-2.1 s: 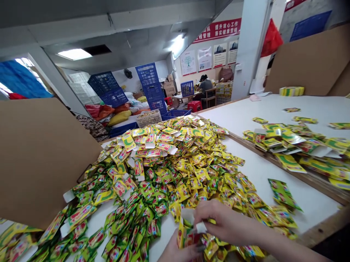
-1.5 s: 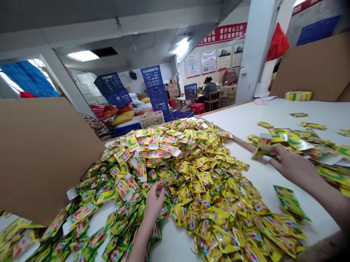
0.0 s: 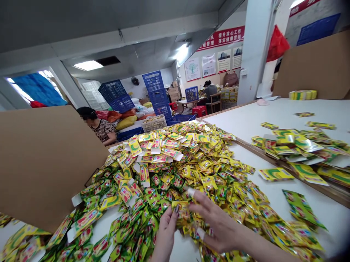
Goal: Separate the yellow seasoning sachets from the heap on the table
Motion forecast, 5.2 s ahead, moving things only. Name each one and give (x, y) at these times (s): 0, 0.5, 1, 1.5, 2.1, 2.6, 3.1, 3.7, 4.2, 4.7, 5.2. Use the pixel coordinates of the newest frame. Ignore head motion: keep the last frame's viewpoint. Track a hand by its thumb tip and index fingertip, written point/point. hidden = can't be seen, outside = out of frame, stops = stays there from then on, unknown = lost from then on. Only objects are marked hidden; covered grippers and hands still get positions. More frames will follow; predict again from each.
small yellow carton: (159, 158) (168, 152) (173, 182) (180, 232) (191, 250) (203, 258) (238, 214) (265, 179) stops
bunch of yellow and green sachets: (182, 209) (210, 200) (183, 208) (185, 214) (195, 235) hidden hidden hidden hidden hidden hidden
bunch of yellow and green sachets: hidden hidden hidden hidden hidden hidden hidden hidden (174, 216) (197, 197) (238, 212)
left hand: (180, 209)/(185, 208) (179, 157)/(178, 151) unknown
right hand: (197, 225)/(187, 209) (210, 199)/(206, 200) (196, 232)/(185, 224) (193, 216)/(184, 213) (207, 244)/(195, 245) outside (242, 171)/(235, 162) (195, 216)/(192, 216) (182, 216)/(185, 222) (200, 202)/(197, 191) (243, 217)/(235, 220)

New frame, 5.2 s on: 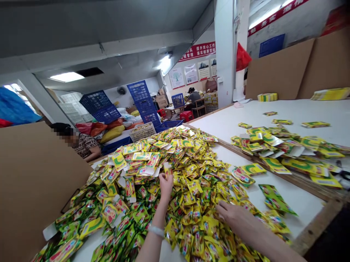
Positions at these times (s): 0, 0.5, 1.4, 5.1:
bunch of yellow and green sachets: (220, 212) (181, 206) hidden hidden
small yellow carton: (167, 170) (174, 236) (196, 246) hidden
left hand: (170, 172)/(169, 171) (188, 241)/(187, 235) outside/(203, 230) (193, 248)/(184, 226)
right hand: (225, 217)/(218, 221) (191, 212)/(180, 206) (209, 232)/(209, 238) (217, 184)/(202, 174)

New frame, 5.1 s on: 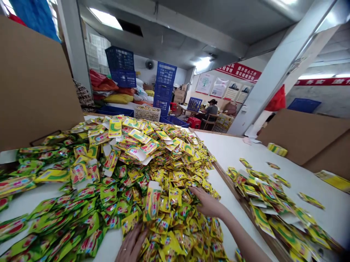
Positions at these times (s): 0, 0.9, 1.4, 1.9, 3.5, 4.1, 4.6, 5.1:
small yellow carton: (152, 202) (152, 202) (152, 202) (152, 202) outside outside outside outside
bunch of yellow and green sachets: hidden (172, 225) (151, 237) (150, 251) outside outside hidden hidden
left hand: (144, 252)/(147, 227) (163, 228)/(169, 231) (144, 231)/(149, 226) (145, 243)/(152, 236) outside outside outside/(159, 246) outside/(162, 232)
right hand: (198, 202)/(188, 185) (193, 216)/(191, 217) (158, 239)/(150, 233) (157, 254)/(153, 239) outside outside outside outside

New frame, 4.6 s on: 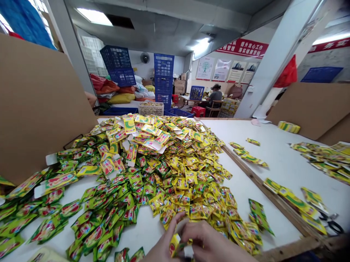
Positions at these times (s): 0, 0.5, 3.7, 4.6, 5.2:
small yellow carton: (175, 245) (191, 233) hidden hidden hidden
left hand: outside/(185, 213) (196, 243)/(186, 204) unknown
right hand: (196, 251)/(179, 252) (200, 233)/(198, 236) unknown

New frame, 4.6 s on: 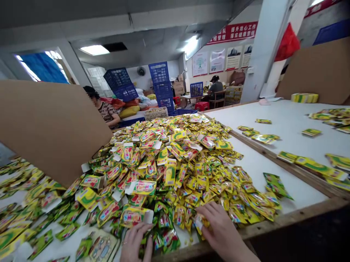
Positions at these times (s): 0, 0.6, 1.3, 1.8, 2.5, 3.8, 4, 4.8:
small yellow carton: (136, 216) (136, 216) (136, 216) (138, 219) (172, 232) (205, 216) (262, 156) hidden
bunch of yellow and green sachets: hidden hidden (178, 221) (194, 212) (185, 230) hidden hidden hidden
left hand: (149, 238)/(150, 227) (160, 206)/(162, 202) (173, 220)/(174, 221) (136, 224)/(136, 211) (186, 231)/(178, 207) (198, 246)/(193, 212) (163, 229)/(170, 210) (165, 207)/(169, 206)
right hand: (205, 220)/(196, 211) (187, 213)/(184, 213) (179, 232)/(181, 206) (199, 215)/(196, 203) (202, 235)/(189, 226) (220, 203)/(219, 208) (252, 161)/(255, 150) (189, 222)/(177, 214)

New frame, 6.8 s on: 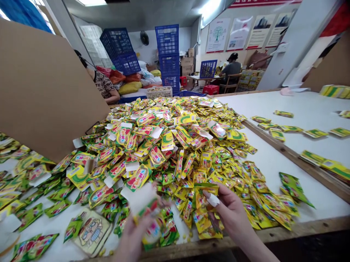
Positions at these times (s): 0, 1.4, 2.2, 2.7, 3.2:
bunch of yellow and green sachets: hidden hidden (185, 214) (196, 208) (198, 208)
left hand: (152, 212)/(154, 201) (163, 211)/(164, 200) (178, 213)/(180, 201) (147, 188)/(134, 172) unknown
right hand: (203, 196)/(203, 191) (267, 156)/(264, 151) (195, 208)/(194, 212) (197, 212)/(190, 205) (195, 206)/(192, 207)

